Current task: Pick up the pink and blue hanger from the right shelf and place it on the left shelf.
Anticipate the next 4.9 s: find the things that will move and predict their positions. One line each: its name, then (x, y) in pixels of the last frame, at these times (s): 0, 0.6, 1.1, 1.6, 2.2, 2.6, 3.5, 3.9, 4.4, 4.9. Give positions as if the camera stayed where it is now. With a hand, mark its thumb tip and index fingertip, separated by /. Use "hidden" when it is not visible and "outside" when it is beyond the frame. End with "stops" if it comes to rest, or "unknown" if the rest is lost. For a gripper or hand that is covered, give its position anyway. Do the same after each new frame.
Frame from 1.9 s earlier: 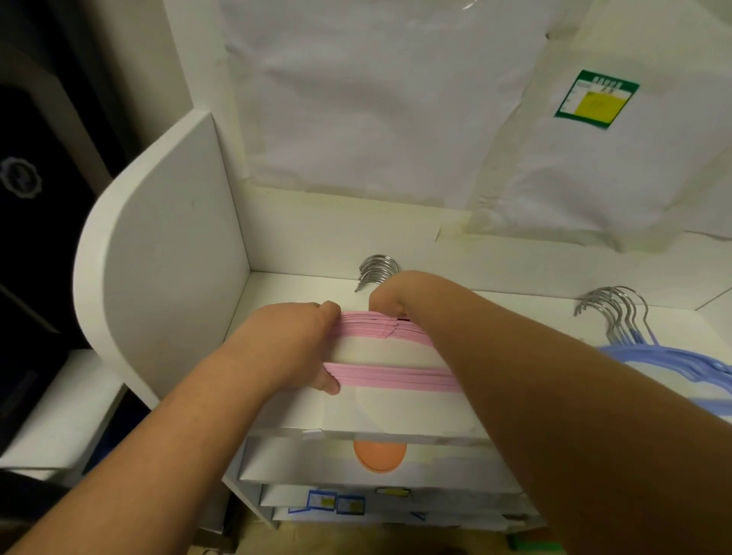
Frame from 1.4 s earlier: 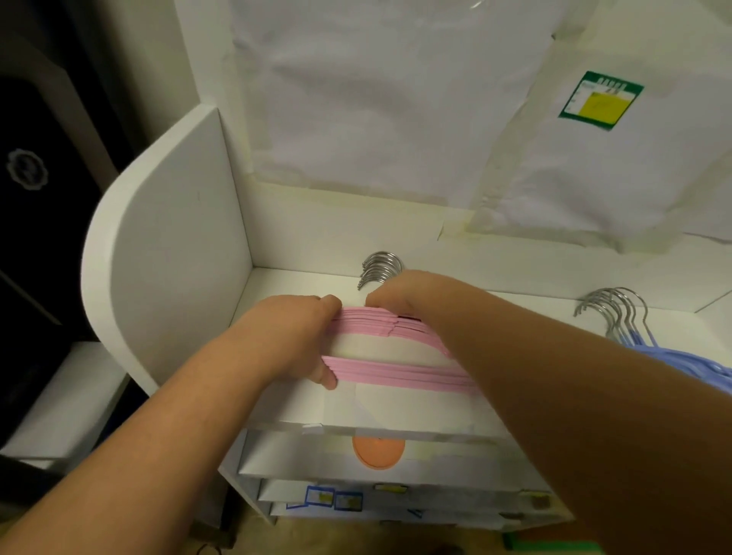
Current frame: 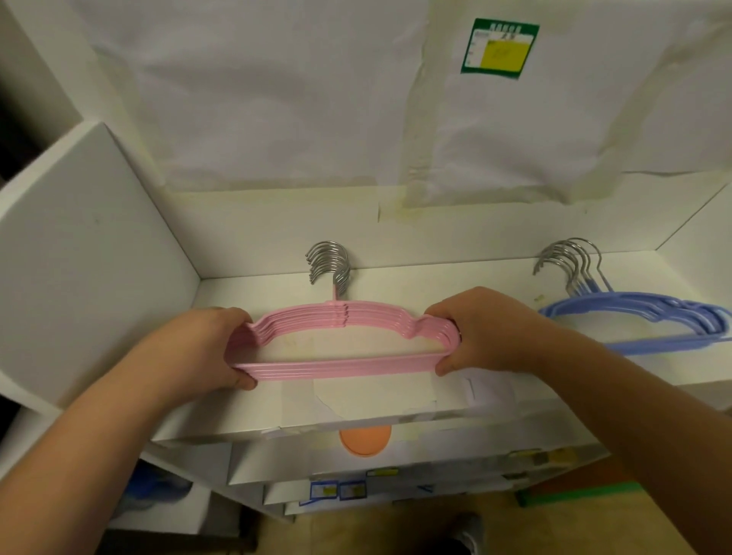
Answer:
stack of blue hangers: (627, 323) (627, 323) (663, 326) (628, 324) (623, 322) (629, 321) (615, 325) (627, 322) (631, 322) (605, 323)
left hand: (254, 382)/(250, 333) (378, 336)/(367, 293) (596, 363)/(576, 311) (551, 360)/(534, 318) (561, 361)/(529, 321) (576, 360)/(528, 316) (551, 349)/(531, 316) (577, 362)/(535, 299) (536, 315)/(545, 304) (502, 333)/(492, 330)
right hand: (428, 369)/(425, 336) (511, 336)/(501, 296) outside (692, 345)/(684, 287) (690, 343)/(667, 286) (699, 340)/(674, 289) (682, 342)/(655, 294) (690, 351)/(679, 293) (696, 283)/(689, 293) (692, 311)/(688, 308)

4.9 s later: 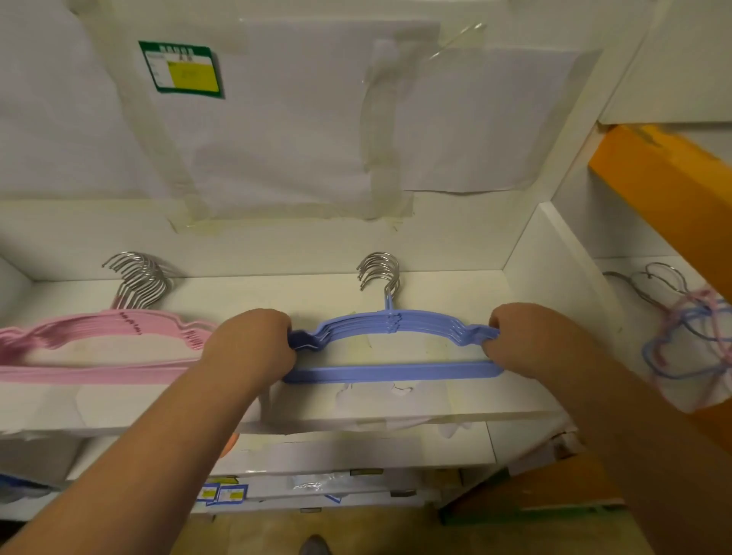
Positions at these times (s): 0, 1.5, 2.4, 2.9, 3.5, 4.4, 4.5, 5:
left hand: (279, 351)/(281, 347) (292, 340)/(296, 344) (333, 391)/(328, 336) (334, 387)/(321, 343) (346, 431)/(345, 377) outside outside outside
right hand: (492, 338)/(497, 333) (493, 327)/(496, 333) (468, 382)/(463, 338) (473, 374)/(475, 340) (563, 466)/(572, 407) outside outside outside

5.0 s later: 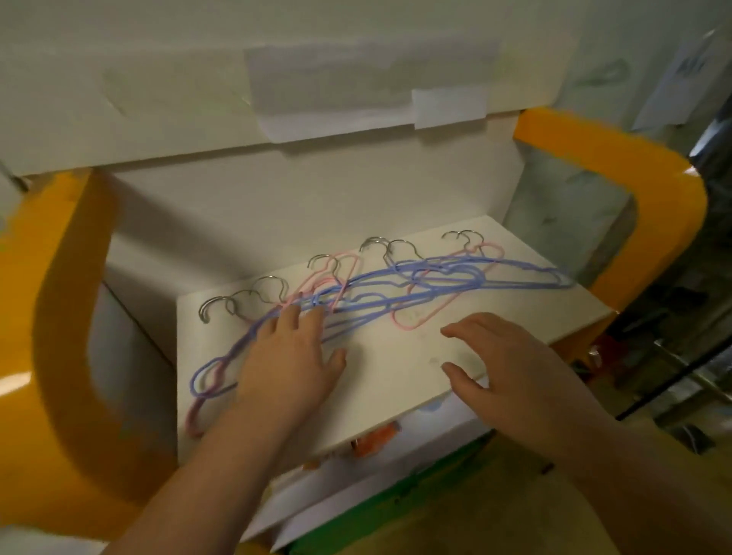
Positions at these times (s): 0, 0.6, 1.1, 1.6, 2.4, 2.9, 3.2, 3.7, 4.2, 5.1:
pink hanger: (315, 300) (308, 314) (369, 301) (338, 329) outside hidden outside outside outside outside
blue hanger: (475, 275) (475, 275) (498, 258) (484, 252) outside outside outside outside outside outside
left hand: (342, 353)/(321, 311) (335, 327)/(316, 289) (417, 304)/(406, 261) (397, 339)/(364, 288) unknown
right hand: (443, 366)/(438, 327) (454, 283)/(448, 262) (489, 278)/(471, 260) (483, 277)/(469, 236) outside outside outside outside outside outside

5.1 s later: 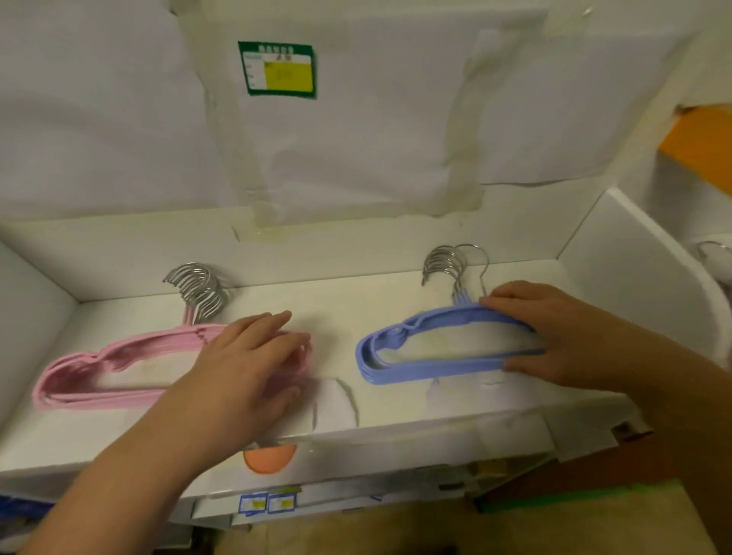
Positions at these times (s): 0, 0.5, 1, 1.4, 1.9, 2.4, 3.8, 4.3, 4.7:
blue hanger: hidden hidden hidden hidden (724, 279) (724, 279) outside outside outside
left hand: (295, 393)/(305, 344) (338, 410)/(341, 345) (443, 447)/(427, 365) outside outside outside outside outside outside
right hand: (498, 362)/(475, 293) (484, 364)/(464, 292) (647, 439)/(638, 377) outside outside outside outside outside outside

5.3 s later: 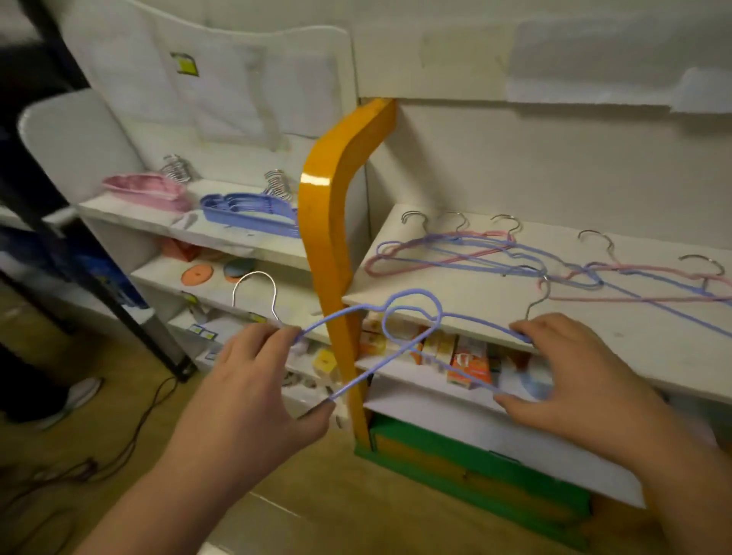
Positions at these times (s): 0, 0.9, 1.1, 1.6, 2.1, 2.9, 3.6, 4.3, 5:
blue hanger: (303, 372) (88, 276) (109, 239) (171, 188) (239, 199) (231, 190) hidden hidden hidden
blue hanger: (515, 364) (227, 265) (232, 234) (244, 191) (249, 180) (241, 176) (234, 194) (202, 181) hidden
left hand: (336, 413)/(309, 326) (105, 282)/(77, 239) (126, 246)/(102, 207) (170, 194)/(176, 175) (236, 213)/(254, 197) (192, 187)/(205, 170) (163, 188)/(179, 173) (187, 200)/(209, 179) (307, 323)/(345, 275)
right hand: (495, 400)/(501, 328) (199, 277)/(220, 239) (205, 246)/(229, 212) (227, 204)/(260, 188) (235, 193)/(270, 173) (233, 194)/(257, 168) (239, 212)/(256, 181) (221, 211)/(246, 188) (397, 393)/(452, 361)

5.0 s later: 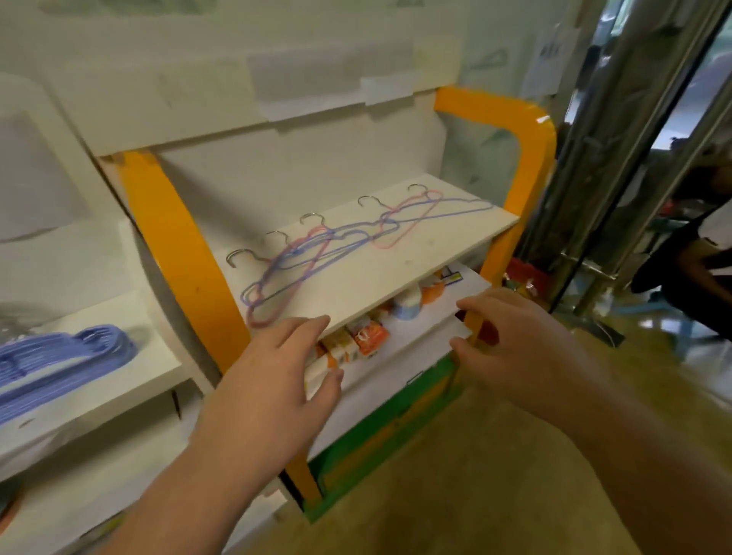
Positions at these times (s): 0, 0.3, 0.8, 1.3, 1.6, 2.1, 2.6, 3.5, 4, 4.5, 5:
blue hanger: (326, 247) (326, 247) (326, 247) (332, 238) (335, 236) (318, 251) (325, 281) outside outside outside outside
pink hanger: (406, 220) (406, 220) (406, 220) (406, 220) (406, 221) (412, 212) (417, 211) (313, 413) (6, 454) outside (20, 323)
left hand: (345, 368)/(332, 305) (374, 286)/(361, 245) (367, 251)/(348, 231) (368, 226)/(339, 222) (373, 220)/(339, 211) (364, 229)/(316, 219) (374, 250)/(317, 240) outside outside outside outside
right hand: (448, 341)/(450, 294) (455, 271)/(455, 240) (412, 224)/(407, 205) (420, 201)/(411, 188) (422, 216)/(396, 196) (424, 213)/(397, 198) (428, 220)/(408, 198) (350, 471)/(281, 409) outside outside outside

